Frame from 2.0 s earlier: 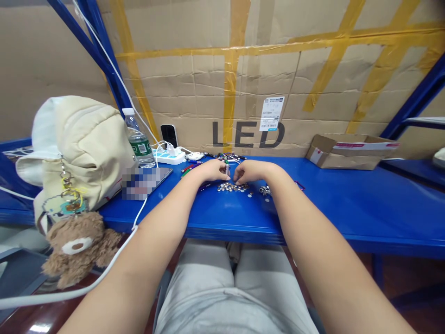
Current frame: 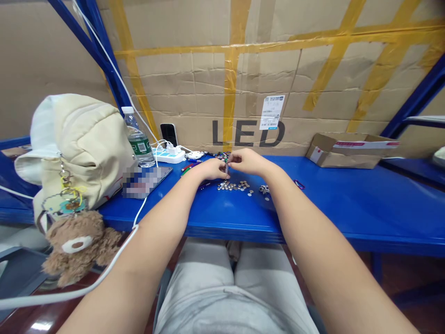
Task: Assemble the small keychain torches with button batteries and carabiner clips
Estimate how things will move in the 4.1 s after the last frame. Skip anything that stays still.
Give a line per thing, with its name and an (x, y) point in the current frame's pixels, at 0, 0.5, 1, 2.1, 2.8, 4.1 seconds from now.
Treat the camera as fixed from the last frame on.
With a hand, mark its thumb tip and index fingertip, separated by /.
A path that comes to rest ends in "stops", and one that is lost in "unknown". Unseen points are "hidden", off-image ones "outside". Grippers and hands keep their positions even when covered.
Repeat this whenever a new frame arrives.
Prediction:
silver button battery: hidden (241, 182) (236, 177) (231, 161) (226, 160) hidden
right hand: (233, 164)/(228, 165) (245, 183)/(242, 182) (238, 180)/(237, 180) (234, 162)/(231, 162) (230, 163)/(225, 163) (234, 178)/(234, 179)

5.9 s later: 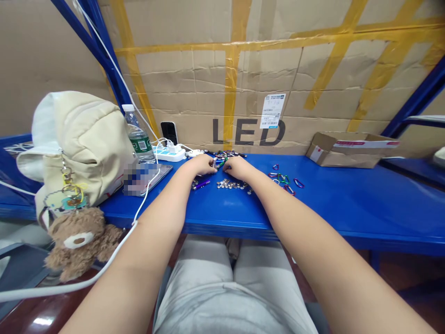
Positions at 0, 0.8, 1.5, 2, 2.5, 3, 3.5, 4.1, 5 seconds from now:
silver keychain torch: (214, 164) (223, 164) (223, 164) (223, 164) (223, 164) (223, 163) (223, 165) (228, 165) (229, 159)
small torch end cap: hidden hidden hidden hidden hidden (260, 183) (250, 175) (232, 157) (233, 155)
left hand: (216, 172)/(214, 170) (225, 174)/(224, 173) stops
right hand: (227, 171)/(222, 173) (225, 158)/(224, 156) (226, 160)/(221, 158) (238, 148)/(232, 145) (260, 182)/(268, 177) (262, 188)/(263, 183) (253, 179)/(251, 178) (232, 159)/(233, 161) (232, 154)/(233, 156)

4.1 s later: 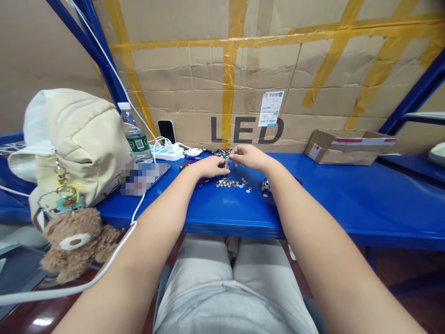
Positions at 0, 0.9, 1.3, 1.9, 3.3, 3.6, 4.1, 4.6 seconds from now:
silver keychain torch: (226, 163) (228, 158) (228, 152) (231, 145) (233, 151) (231, 148) (229, 151) (232, 154)
small torch end cap: (230, 155) (231, 153) (231, 148) (233, 142) (237, 151) stops
left hand: (229, 172)/(225, 173) (232, 164)/(227, 170) (232, 152)/(230, 161) (231, 143)/(230, 155) (232, 156)/(232, 152) (232, 151)/(231, 152) (231, 152)/(228, 154) (230, 158)/(228, 156)
right hand: (230, 157)/(231, 159) (230, 152)/(231, 154) (230, 147)/(232, 149) (232, 143)/(233, 145) (234, 152)/(239, 153) (233, 146)/(237, 154) (234, 151)/(233, 152) (232, 154)/(236, 158)

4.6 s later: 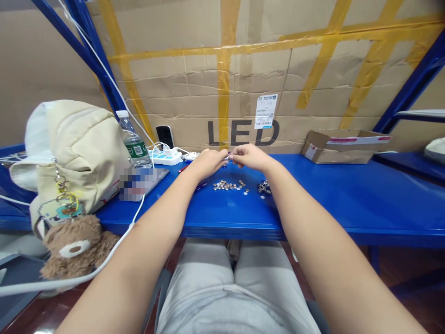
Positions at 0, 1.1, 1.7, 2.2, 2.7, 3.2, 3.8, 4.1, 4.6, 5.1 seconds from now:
silver keychain torch: (229, 157) (221, 150) (223, 153) (216, 150) (217, 148) (222, 150) (219, 149) (220, 148) (221, 147) (230, 152)
silver carabiner clip: hidden hidden hidden (270, 175) (267, 166) (237, 143) (221, 145) (222, 144) (228, 150) (233, 156)
left hand: (227, 161)/(225, 159) (224, 150)/(220, 157) (226, 151)/(221, 160) (216, 146)/(214, 152) (218, 144)/(216, 150) (221, 144)/(219, 152) (220, 143)/(217, 152) (221, 137)/(218, 153) (223, 139)/(221, 151) unknown
right hand: (229, 157)/(233, 161) (269, 163)/(275, 168) (277, 181)/(269, 178) (274, 181)/(273, 182) (275, 164)/(270, 163) (241, 136)/(237, 134) (220, 144)/(220, 146) (221, 142)/(223, 146) (222, 141)/(225, 146) (232, 138)/(228, 137)

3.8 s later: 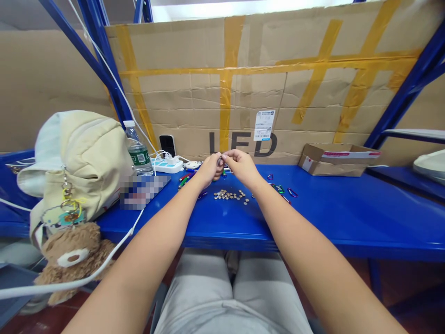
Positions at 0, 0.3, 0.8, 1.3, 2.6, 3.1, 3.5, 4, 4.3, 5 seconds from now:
silver keychain torch: (220, 160) (221, 159) (223, 158) (231, 163) (228, 164) (227, 163) hidden hidden hidden hidden
silver carabiner clip: (222, 156) (224, 155) (229, 161) (233, 167) (230, 161) (229, 161) hidden hidden hidden hidden
purple keychain torch body: hidden hidden hidden hidden hidden hidden hidden hidden (196, 186) (209, 167)
right hand: (222, 156)/(222, 157) (223, 154)/(225, 157) (224, 153)/(227, 157) (233, 150)/(229, 148) (230, 163)/(230, 169) (230, 163)/(232, 172) (236, 166)/(236, 170) (231, 183)/(231, 183) (229, 191)/(224, 190) (230, 186)/(224, 181)

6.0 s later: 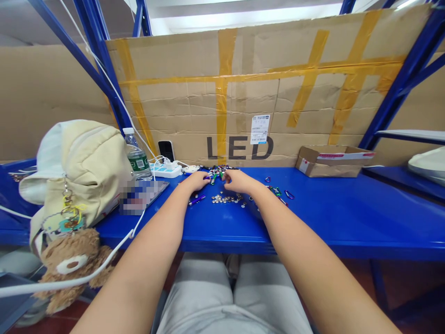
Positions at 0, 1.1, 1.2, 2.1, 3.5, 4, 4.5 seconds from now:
purple keychain torch body: (207, 177) (205, 181) (211, 183) (216, 175) stops
silver button battery: hidden hidden hidden hidden hidden (221, 193) (220, 175)
left hand: (211, 181)/(211, 183) (205, 186)/(210, 186) (210, 188)/(215, 188) (223, 184)/(224, 177) (220, 181)/(220, 178) (220, 181)/(218, 177) (222, 181)/(222, 178)
right hand: (228, 186)/(223, 182) (228, 185)/(224, 181) (228, 184)/(224, 180) (224, 176)/(219, 172) (223, 180)/(218, 175) (223, 192)/(222, 194) (223, 176)/(220, 174)

